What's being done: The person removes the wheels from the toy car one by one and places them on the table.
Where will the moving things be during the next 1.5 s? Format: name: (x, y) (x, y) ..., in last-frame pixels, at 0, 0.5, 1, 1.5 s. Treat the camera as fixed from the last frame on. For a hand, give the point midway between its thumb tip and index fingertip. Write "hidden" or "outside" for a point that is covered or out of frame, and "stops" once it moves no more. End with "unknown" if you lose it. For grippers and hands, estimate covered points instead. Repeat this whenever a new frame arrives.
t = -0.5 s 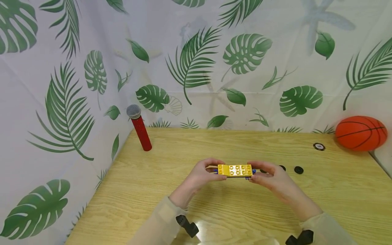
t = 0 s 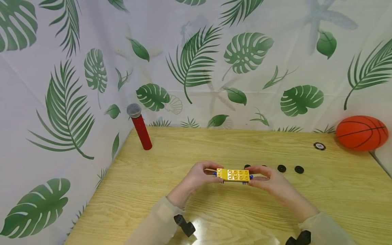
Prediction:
yellow and blue toy car: (233, 176) (233, 182) (234, 185) (233, 186)
left hand: (227, 170) (227, 176) stops
right hand: (248, 170) (246, 176) (248, 180) (248, 182)

